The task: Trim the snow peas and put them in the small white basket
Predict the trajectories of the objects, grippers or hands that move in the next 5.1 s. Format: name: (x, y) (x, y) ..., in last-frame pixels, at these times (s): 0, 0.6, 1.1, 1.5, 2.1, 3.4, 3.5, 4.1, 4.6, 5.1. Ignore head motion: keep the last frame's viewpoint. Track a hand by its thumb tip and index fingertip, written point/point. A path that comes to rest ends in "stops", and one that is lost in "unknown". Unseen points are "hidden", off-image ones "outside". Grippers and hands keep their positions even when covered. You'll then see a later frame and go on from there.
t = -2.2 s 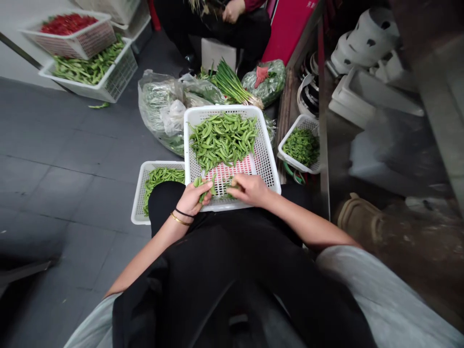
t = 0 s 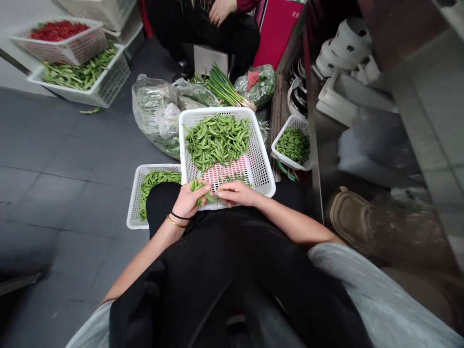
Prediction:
handful of green snow peas: (198, 189) (204, 192) (185, 183) (203, 196) (185, 184) (201, 184) (206, 187) (184, 187) (205, 192) (208, 195)
left hand: (212, 188)/(210, 188) (221, 196)/(215, 184) (201, 178)/(193, 177) (219, 203)/(214, 199) (193, 181)/(194, 177) (215, 184)/(213, 184) (218, 189)/(214, 186) (200, 183)/(194, 187) (220, 187)/(215, 189) (219, 189)/(217, 190)
right hand: (217, 194)/(217, 197) (215, 189)/(217, 193) (233, 184)/(233, 179) (215, 191)/(220, 196) (214, 166)/(216, 163) (217, 181)/(215, 176) (224, 176)/(225, 178) (224, 180)/(227, 174) (233, 193)/(238, 195) (218, 196)/(221, 202)

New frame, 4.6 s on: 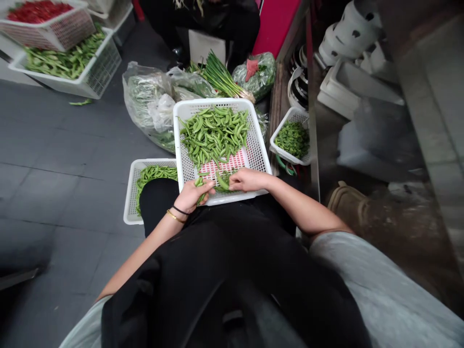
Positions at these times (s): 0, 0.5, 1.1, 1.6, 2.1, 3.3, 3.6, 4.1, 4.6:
handful of green snow peas: (200, 189) (203, 192) (207, 198) hidden hidden hidden hidden hidden hidden
handful of green snow peas: hidden hidden hidden hidden (203, 171) (205, 204) (201, 200) (202, 188) (193, 180)
left hand: (216, 183)/(212, 185) (214, 185)/(213, 187) (219, 203)/(214, 203) unknown
right hand: (229, 189)/(235, 191) (214, 193)/(217, 199) (214, 197)/(222, 201) (235, 183)/(240, 178) (205, 177)/(209, 176) (215, 192)/(215, 192) (215, 195)/(210, 192) (214, 183)/(215, 187) unknown

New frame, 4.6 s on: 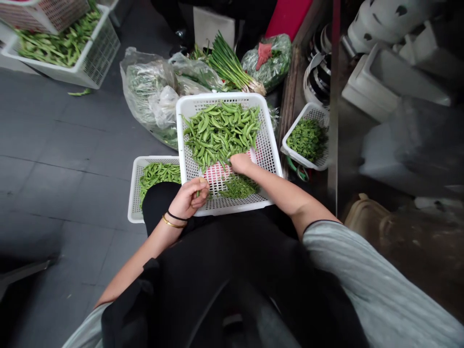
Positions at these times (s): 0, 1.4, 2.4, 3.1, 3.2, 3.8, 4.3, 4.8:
handful of green snow peas: (198, 192) hidden (203, 191) (191, 190) (186, 191) (213, 199) (187, 196) (201, 198)
left hand: (208, 185)/(207, 189) (226, 211)/(220, 219) (216, 187)/(214, 187) (210, 184)/(207, 187) (205, 185)/(202, 187) (227, 202)/(221, 208) (186, 188)/(194, 191) (215, 187)/(216, 185)

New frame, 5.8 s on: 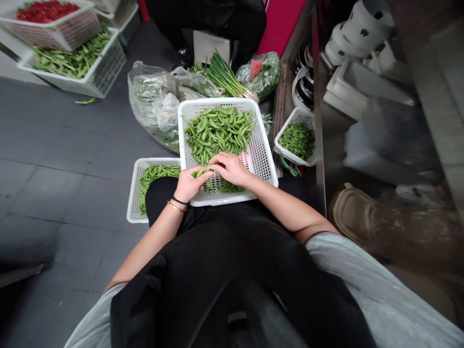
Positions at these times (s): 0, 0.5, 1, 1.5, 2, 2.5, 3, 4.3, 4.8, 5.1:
handful of green snow peas: (199, 174) (204, 185) (198, 180) (206, 186) (179, 172) (191, 181) (198, 191) (182, 180) (194, 187) (191, 189)
left hand: (212, 172)/(209, 173) (213, 169)/(211, 176) (213, 183)/(211, 181) (213, 178)/(211, 180) (189, 163)/(186, 170) (205, 173)/(201, 177) (215, 184)/(212, 187) (188, 165)/(188, 173) (204, 172)/(203, 178) (207, 180)/(205, 180)
right hand: (213, 165)/(212, 165) (218, 167)/(220, 171) (220, 184)/(224, 187) (216, 180)/(221, 186) (222, 181)/(226, 182) (225, 165)/(231, 166) (217, 202)/(226, 205) (235, 179)/(234, 175) (227, 165)/(226, 162) (225, 167)/(227, 168)

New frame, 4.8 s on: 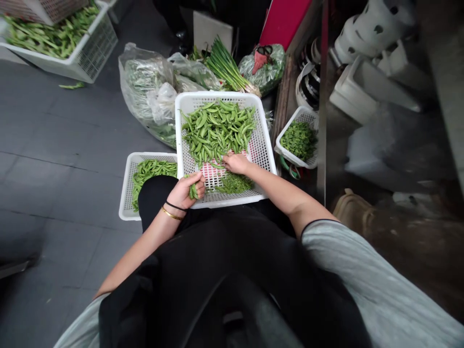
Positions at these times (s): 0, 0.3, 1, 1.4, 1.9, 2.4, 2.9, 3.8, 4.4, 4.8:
handful of green snow peas: (193, 190) (189, 193) (200, 207) (208, 204) (201, 191) (183, 179) (203, 187) (197, 194) (204, 208) (211, 208)
left hand: (204, 175)/(202, 181) (206, 184)/(204, 183) (213, 206)/(213, 202) (220, 214)/(219, 211) (209, 182)/(211, 186) (181, 171)/(191, 163) (214, 180)/(209, 182) (210, 185)/(206, 186) (215, 201)/(216, 201) (224, 214)/(221, 210)
right hand: (227, 165)/(226, 162) (225, 168)/(227, 168) (247, 178)/(248, 181) (220, 206)/(223, 205) (215, 177)/(216, 189) (228, 163)/(230, 160) (217, 192)/(221, 188) (223, 198)/(223, 198) (247, 175)/(243, 177) (219, 203)/(224, 206)

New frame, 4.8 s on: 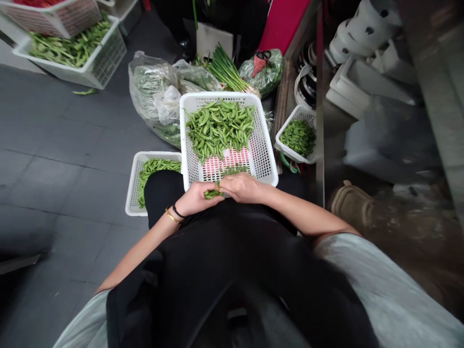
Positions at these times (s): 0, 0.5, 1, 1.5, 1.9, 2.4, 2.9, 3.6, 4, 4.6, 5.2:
handful of green snow peas: (212, 193) (181, 173) (194, 177) (194, 185) (195, 184) (205, 175) (208, 184) (186, 168) (190, 175) (205, 185) (206, 195)
left hand: (224, 199)/(221, 196) (184, 162)/(188, 165) (207, 171)/(204, 171) (209, 178)/(208, 175) (208, 176)/(205, 176) (217, 167)/(211, 171) (221, 181)/(223, 179) (193, 158)/(191, 160) (199, 165)/(200, 168) (219, 181)/(214, 181) (216, 186)/(215, 186)
right hand: (219, 189)/(224, 193) (232, 174)/(232, 169) (224, 158)/(224, 159) (222, 157)/(222, 155) (220, 157)/(221, 158) (220, 173)/(224, 177) (245, 150)/(247, 158) (234, 175)/(234, 176) (220, 157)/(223, 157) (221, 187)/(226, 187) (222, 185)/(225, 190)

